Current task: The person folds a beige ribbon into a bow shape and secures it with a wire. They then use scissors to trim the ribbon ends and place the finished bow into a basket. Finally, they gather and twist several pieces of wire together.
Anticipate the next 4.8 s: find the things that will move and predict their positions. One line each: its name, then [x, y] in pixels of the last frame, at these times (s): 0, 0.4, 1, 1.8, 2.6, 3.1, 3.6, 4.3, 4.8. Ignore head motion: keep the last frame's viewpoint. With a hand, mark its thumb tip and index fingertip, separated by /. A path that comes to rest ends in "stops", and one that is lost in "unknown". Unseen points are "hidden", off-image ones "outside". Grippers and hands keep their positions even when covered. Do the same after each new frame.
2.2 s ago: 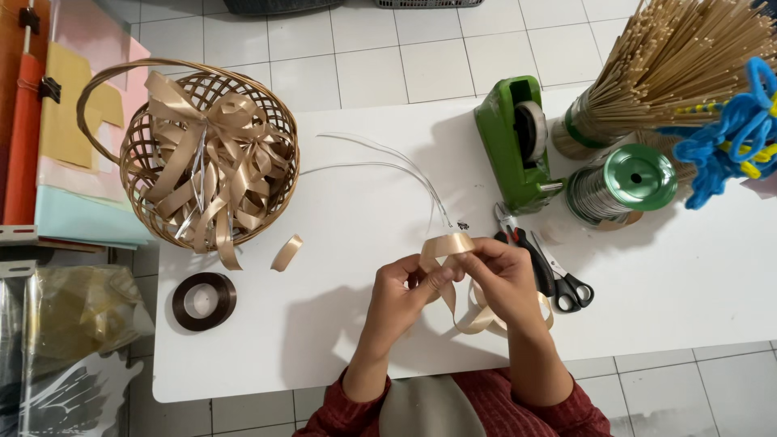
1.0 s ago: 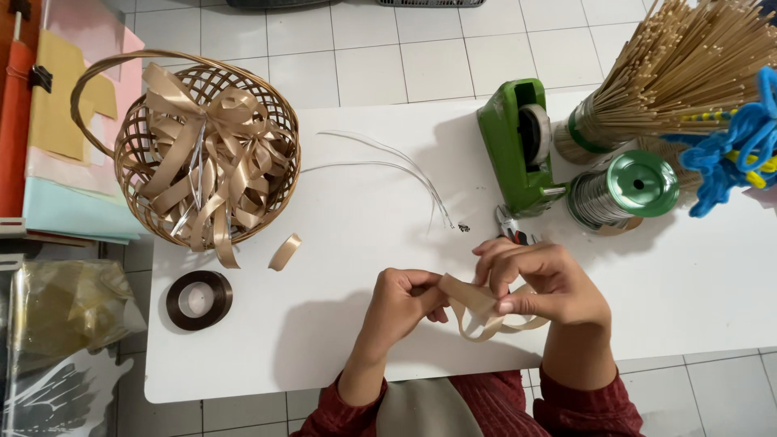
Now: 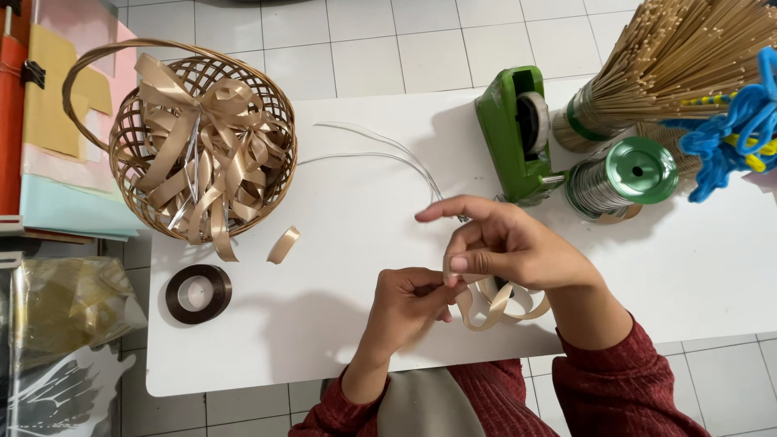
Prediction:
beige satin ribbon bow: [464, 289] [445, 269] [433, 279] [434, 285] [428, 266] [429, 262] [430, 262] [434, 268] [420, 250]
left hand: [460, 288]/[458, 292] [467, 290]/[465, 294] [455, 288]/[452, 294] [456, 286]/[454, 289] [435, 262]/[440, 275] [429, 259]/[435, 265] [429, 260]/[433, 268] [445, 264]/[441, 261] [418, 248]/[419, 254]
right hand: [454, 267]/[420, 219] [452, 267]/[423, 171] [444, 286]/[455, 284] [442, 282]/[445, 269] [454, 256]/[452, 250] [454, 253]/[444, 230] [456, 255]/[443, 236] [452, 267]/[443, 261] [435, 289]/[429, 212]

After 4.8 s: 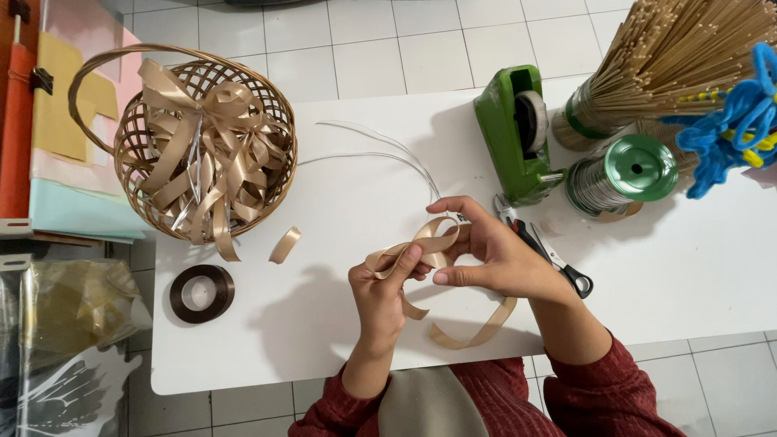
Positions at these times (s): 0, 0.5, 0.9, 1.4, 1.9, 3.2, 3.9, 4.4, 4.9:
beige satin ribbon bow: [419, 248] [401, 243] [442, 269] [448, 283] [462, 297] [462, 289] [437, 256] stops
left hand: [417, 246]/[418, 252] [394, 239]/[405, 255] [446, 267]/[441, 267] [460, 278]/[454, 282] [470, 302]/[466, 298] [463, 293]/[463, 293] [438, 261]/[441, 279] [443, 259]/[443, 256] [443, 259]/[438, 252]
right hand: [434, 286]/[428, 210] [500, 290]/[491, 280] [497, 281]/[484, 299] [472, 283]/[476, 292] [469, 298]/[456, 275] [503, 216]/[493, 219] [443, 246]/[438, 243] [452, 255]/[449, 226] [461, 250]/[457, 215]

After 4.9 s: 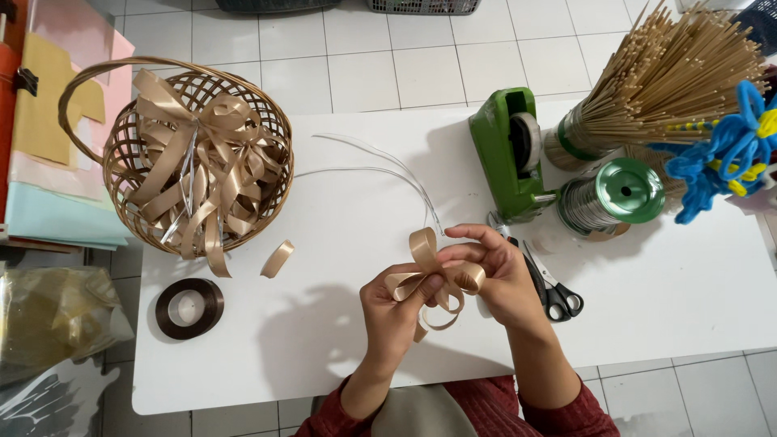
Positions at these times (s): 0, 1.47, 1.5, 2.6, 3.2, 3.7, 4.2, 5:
beige satin ribbon bow: [435, 277] [410, 264] [410, 265] [443, 276] [437, 270] [441, 276] [441, 280] [438, 289]
left hand: [437, 278]/[431, 271] [414, 266]/[412, 266] [413, 267]/[412, 266] [435, 292]/[438, 301] [437, 278]/[436, 292] [452, 282]/[451, 288] [445, 289]/[445, 294] [445, 294]/[439, 302]
right hand: [454, 269]/[451, 234] [440, 311]/[437, 295] [433, 321]/[426, 304] [441, 284]/[439, 282] [439, 273]/[440, 269] [446, 281]/[445, 281] [445, 289]/[443, 282] [444, 297]/[444, 293]

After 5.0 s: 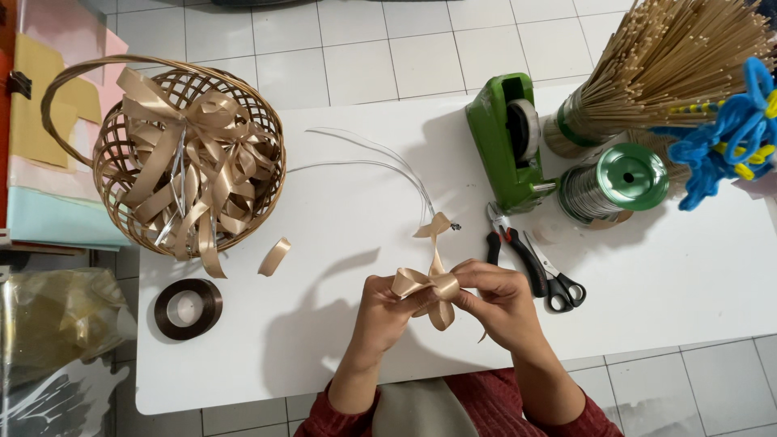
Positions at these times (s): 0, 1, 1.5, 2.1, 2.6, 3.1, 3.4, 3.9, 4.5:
beige satin ribbon bow: [433, 285] [428, 280] [422, 271] [429, 271] [435, 277] [426, 270] [430, 274] [408, 266] [376, 257]
left hand: [441, 289]/[436, 298] [435, 287]/[435, 298] [424, 277]/[425, 292] [430, 280]/[433, 289] [435, 284]/[440, 287] [426, 274]/[429, 288] [424, 284]/[431, 292] [406, 273]/[409, 273] [377, 264]/[379, 263]
right hand: [440, 293]/[439, 290] [449, 276]/[441, 258] [462, 297]/[459, 271] [438, 293]/[444, 281] [439, 294]/[444, 288] [452, 290]/[440, 295] [447, 260]/[427, 253] [461, 287]/[458, 289] [499, 274]/[495, 265]

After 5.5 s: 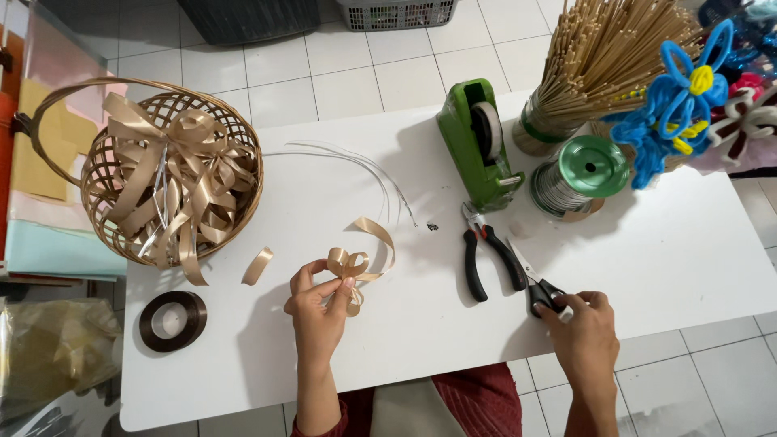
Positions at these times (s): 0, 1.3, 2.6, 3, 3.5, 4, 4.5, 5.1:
beige satin ribbon bow: [352, 272] [346, 310] [351, 324] [349, 322] [347, 323] [347, 327] [359, 340] [360, 343]
black-handled scissors: [535, 285] [393, 365] [427, 354] [432, 350] [435, 354] [440, 362] [440, 364] [442, 378]
left hand: [348, 280]/[356, 289] [324, 308]/[330, 316] [350, 324]/[360, 332] [348, 322]/[357, 329] [347, 325]/[357, 335] [347, 328]/[357, 336] [361, 343]/[368, 342] [361, 346]/[366, 349]
right hand: [540, 306]/[553, 303] [417, 391]/[409, 414] [430, 394]/[436, 363] [437, 387]/[446, 361] [436, 390]/[460, 362] [449, 395]/[465, 371] [458, 397]/[457, 370] [472, 409]/[467, 380]

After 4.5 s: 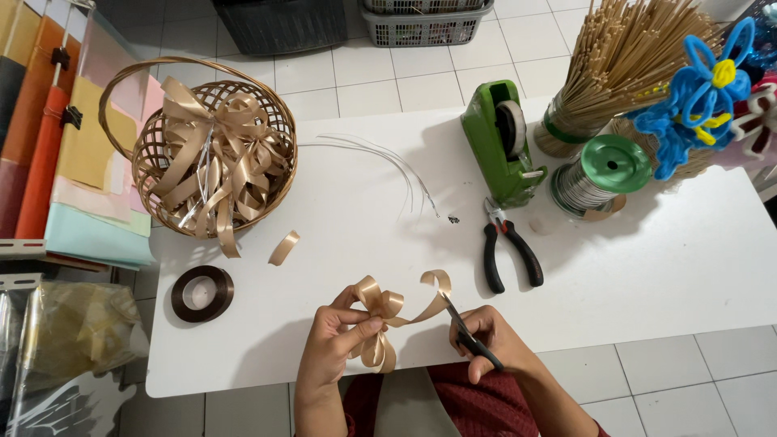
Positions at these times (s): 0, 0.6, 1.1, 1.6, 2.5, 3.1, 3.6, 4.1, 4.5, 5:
beige satin ribbon bow: [380, 318] [380, 321] [379, 320] [410, 334] [406, 338] [386, 260] [347, 208] [328, 172] [315, 169] [345, 174]
black-handled scissors: [464, 331] [467, 338] [470, 336] [466, 349] [476, 343] [539, 277] [561, 261] [545, 242] stops
thin silver wire piece: hidden hidden hidden hidden hidden hidden hidden [405, 157] [408, 169] [518, 213]
short beige ribbon offcut: hidden hidden hidden hidden hidden [418, 255] [372, 234] stops
left hand: [381, 321]/[388, 321] [381, 325]/[386, 328] [379, 324]/[384, 330] [413, 340]/[417, 345] [412, 340]/[410, 348] [385, 269]/[385, 285] [348, 215]/[352, 227] [336, 175]/[337, 174] [320, 172]/[324, 173] [347, 183]/[354, 187]
right hand: [477, 376]/[475, 356] [491, 384]/[485, 364] [497, 381]/[489, 362] [500, 390]/[481, 380] [527, 405]/[466, 374] [533, 303]/[567, 308] [570, 279]/[586, 288] [403, 159]/[404, 146] [411, 170]/[414, 169] [520, 218]/[521, 215]

